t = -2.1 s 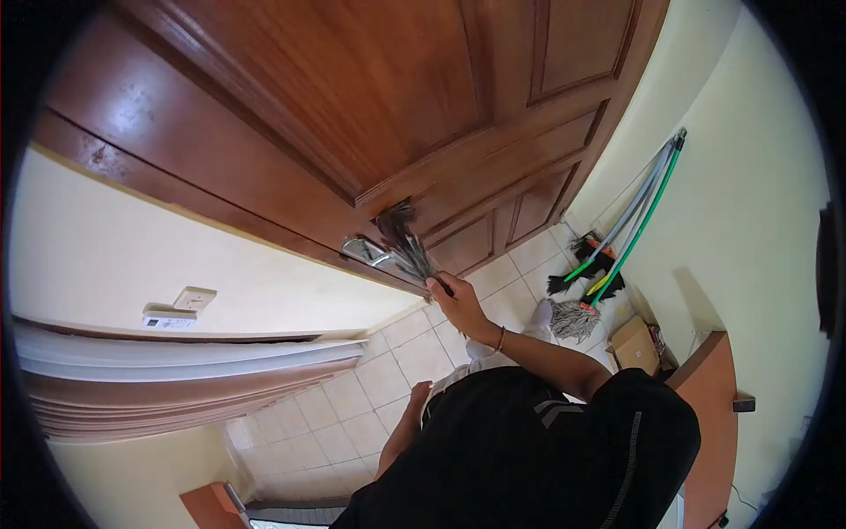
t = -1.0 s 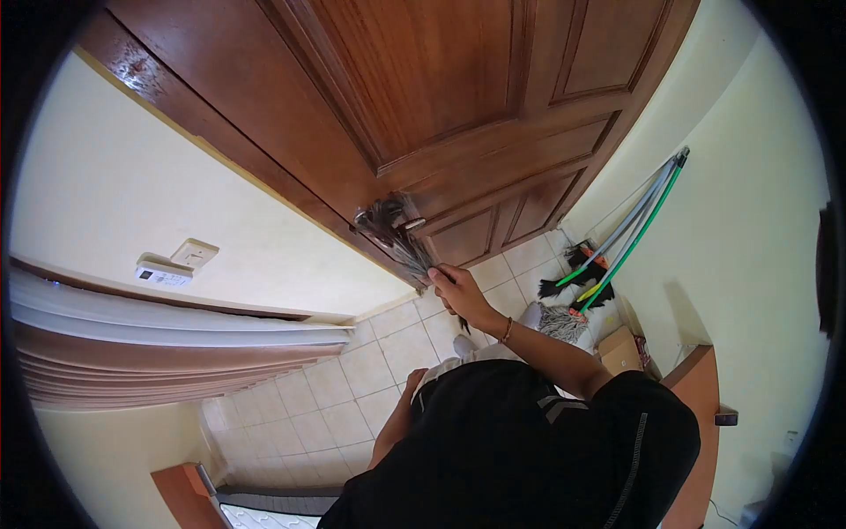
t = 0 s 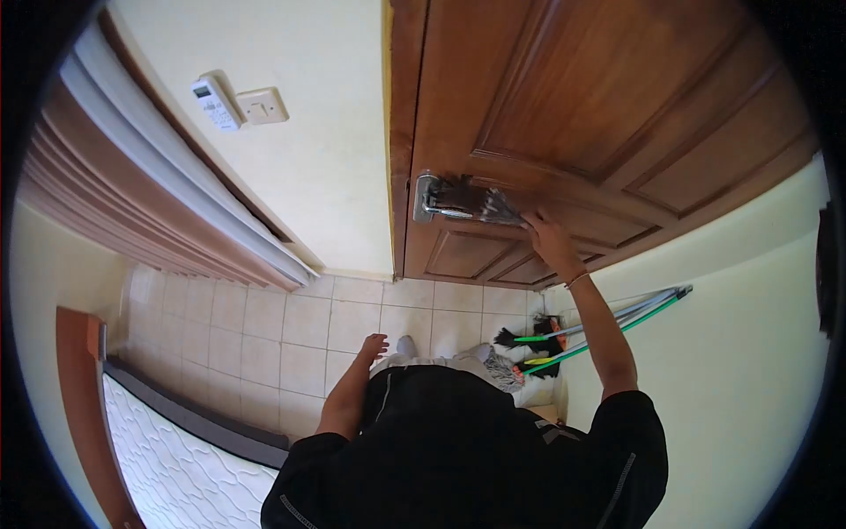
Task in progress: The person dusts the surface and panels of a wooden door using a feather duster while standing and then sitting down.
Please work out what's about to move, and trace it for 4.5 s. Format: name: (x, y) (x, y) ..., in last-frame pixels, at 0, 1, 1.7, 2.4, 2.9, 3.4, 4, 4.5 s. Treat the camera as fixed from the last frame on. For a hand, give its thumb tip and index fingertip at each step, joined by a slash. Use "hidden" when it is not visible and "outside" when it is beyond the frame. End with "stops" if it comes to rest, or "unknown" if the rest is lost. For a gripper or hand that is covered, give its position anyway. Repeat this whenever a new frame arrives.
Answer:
feather duster: (489, 206) (447, 250) (410, 239) (416, 254) (421, 260) (455, 255) (494, 258) (526, 260)
left hand: (383, 333)/(391, 335) (383, 345)/(385, 343) (379, 344)/(382, 343) (378, 345)/(381, 344) (381, 360)/(381, 351) (382, 359)/(381, 350) (384, 349)/(387, 346) (399, 347)/(398, 343)
right hand: (528, 224)/(525, 216) (468, 272)/(473, 268) (415, 269)/(412, 280) (413, 270)/(408, 278) (433, 276)/(430, 285) (454, 278)/(451, 283) (480, 279)/(474, 285) (516, 278)/(506, 283)

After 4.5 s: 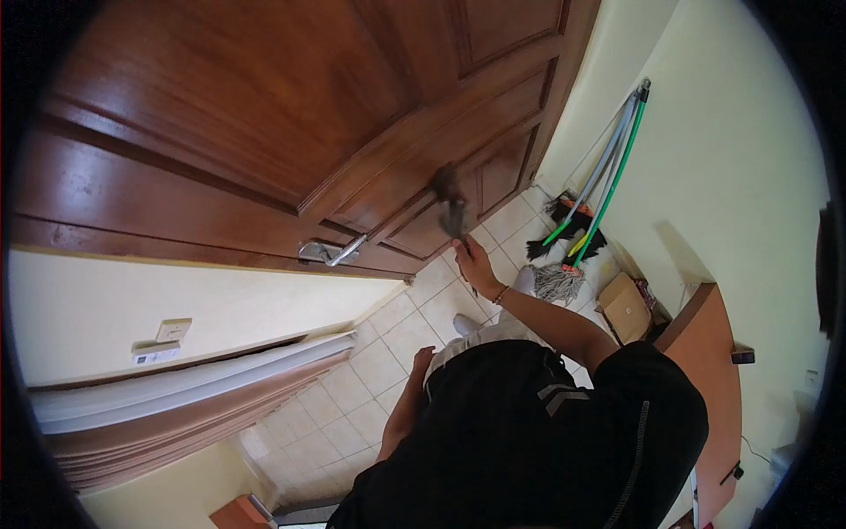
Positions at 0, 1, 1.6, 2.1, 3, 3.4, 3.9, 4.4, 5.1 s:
feather duster: (452, 216) (540, 144) (565, 122) (578, 111) (555, 115) (588, 92) (520, 130) (464, 165) (402, 224)
left hand: (438, 350)/(437, 345) (461, 302)/(463, 302) (484, 279)/(486, 280) (485, 266)/(487, 269) (483, 275)/(484, 276) (478, 275)/(482, 277) (470, 281)/(475, 282) (454, 319)/(454, 313) (424, 352)/(422, 344)
right hand: (456, 241)/(454, 251) (555, 157)/(551, 169) (581, 140)/(582, 151) (591, 125)/(592, 139) (583, 132)/(577, 148) (603, 115)/(593, 125) (549, 148)/(545, 168) (482, 191)/(477, 209) (411, 254)/(407, 271)

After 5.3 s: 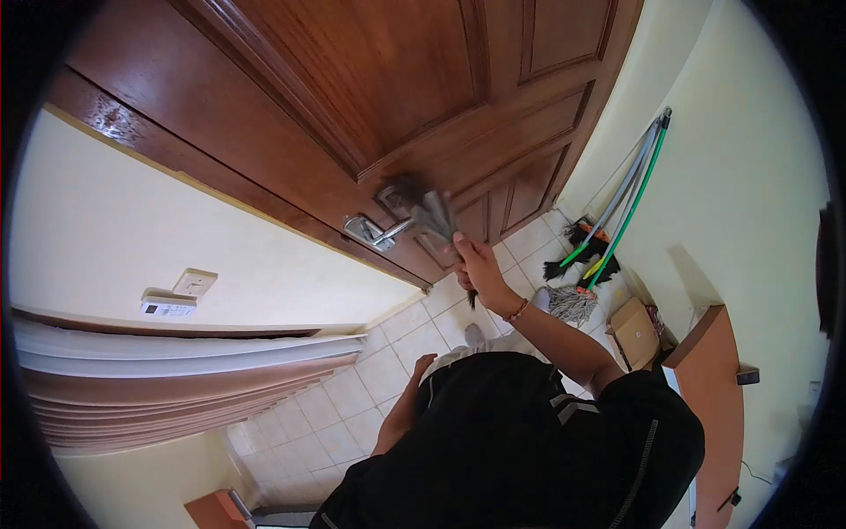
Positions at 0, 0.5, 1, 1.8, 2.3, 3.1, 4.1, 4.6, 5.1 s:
feather duster: (435, 216) (443, 216) (473, 175) (494, 175) (557, 137) (560, 153) (519, 162) (432, 224) (430, 228)
left hand: (436, 353)/(440, 348) (439, 352)/(444, 349) (449, 349)/(450, 344) (445, 351)/(447, 345) (464, 320)/(466, 317) (479, 297)/(479, 300) (476, 293)/(477, 294) (429, 350)/(430, 347) (417, 368)/(421, 365)
right hand: (455, 238)/(447, 256) (472, 233)/(464, 248) (480, 214)/(480, 202) (503, 199)/(502, 195) (539, 159)/(537, 162) (553, 171)/(551, 181) (521, 192)/(522, 184) (464, 235)/(461, 228) (452, 251)/(453, 244)

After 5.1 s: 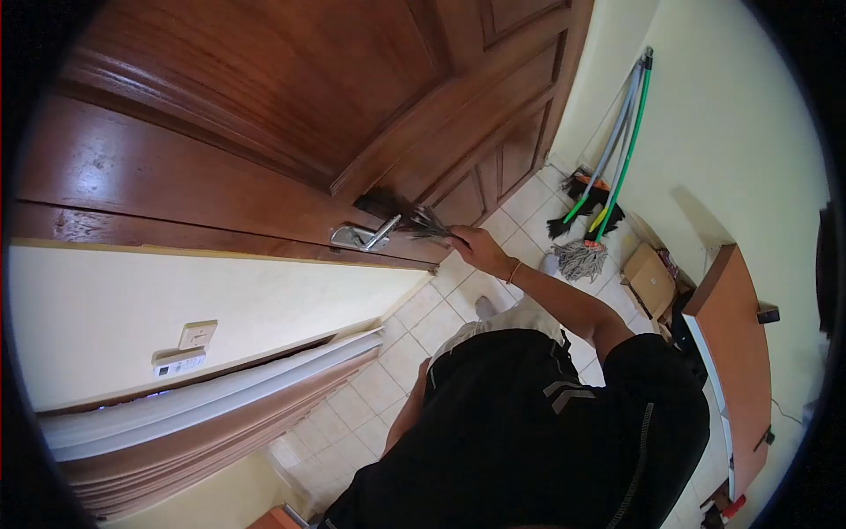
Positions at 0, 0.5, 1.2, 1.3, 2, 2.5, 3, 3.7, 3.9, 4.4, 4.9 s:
feather duster: (420, 221) (448, 239) (490, 173) (457, 192) (453, 179) (479, 162) (504, 125) (540, 101) (556, 104) (551, 74) (571, 72)
left hand: (438, 356)/(441, 352) (441, 327)/(446, 326) (459, 329)/(456, 324) (462, 329)/(458, 322) (457, 326)/(463, 320) (453, 322)/(459, 321) (462, 306)/(468, 305) (478, 291)/(482, 290) (484, 289)/(487, 288) (496, 279)/(497, 280) (501, 283)/(501, 283)
right hand: (448, 241)/(448, 232) (477, 244)/(479, 244) (489, 210)/(490, 207) (486, 210)/(486, 203) (452, 197)/(451, 202) (458, 180)/(454, 186) (488, 144)/(486, 156) (528, 114)/(525, 123) (551, 120)/(548, 129) (560, 100)/(558, 101) (557, 83)/(554, 92)

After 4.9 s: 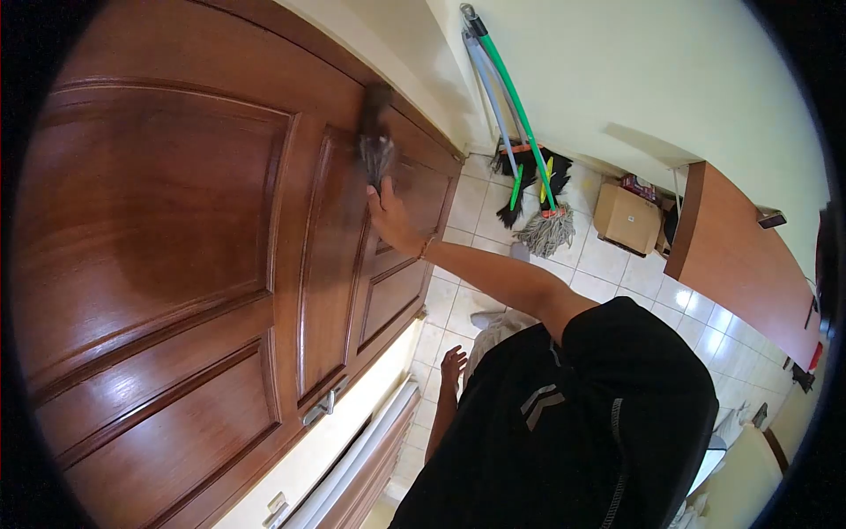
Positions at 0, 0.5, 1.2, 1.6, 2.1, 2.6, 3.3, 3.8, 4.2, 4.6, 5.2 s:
feather duster: (377, 151) (388, 129) (406, 133) (420, 148) (399, 139) (429, 144) (383, 199) (389, 233) (373, 306) (362, 370) (374, 403)
left hand: (456, 351)/(459, 345) (456, 344)/(461, 339) (452, 352)/(457, 345) (454, 351)/(456, 345) (449, 355)/(452, 347) (449, 362)/(456, 356) (440, 359)/(444, 352) (440, 399)/(443, 391) (431, 410)/(436, 402) (436, 417)/(440, 410) (443, 421)/(448, 415)
right hand: (367, 190)/(375, 194) (385, 169)/(384, 167) (415, 162)/(415, 167) (429, 166)/(422, 187) (415, 163)/(412, 181) (426, 159)/(425, 172) (385, 222)/(391, 228) (384, 258)/(390, 260) (376, 332)/(384, 336) (378, 387)/(382, 385) (398, 407)/(401, 398)

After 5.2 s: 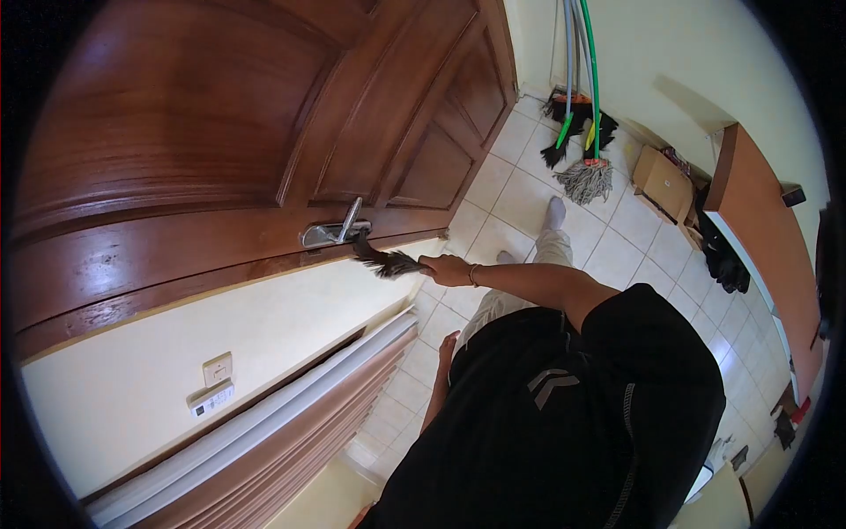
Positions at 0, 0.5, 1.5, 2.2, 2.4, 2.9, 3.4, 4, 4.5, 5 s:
feather duster: (391, 263) (395, 262) (370, 277) (371, 277) (359, 269) (346, 298) (366, 284) (376, 273) (382, 252) (385, 240)
left hand: (456, 333)/(461, 329) (461, 335)/(467, 332) (457, 327)/(463, 321) (462, 319)/(466, 316) stops
right hand: (422, 272)/(425, 266) (420, 268)/(425, 266) (401, 286)/(408, 286) (402, 288)/(406, 300) (382, 286)/(385, 299) (368, 308)/(372, 320) (382, 298)/(385, 307) (397, 287)/(403, 292) (400, 267)/(403, 273) (401, 258)/(402, 267)

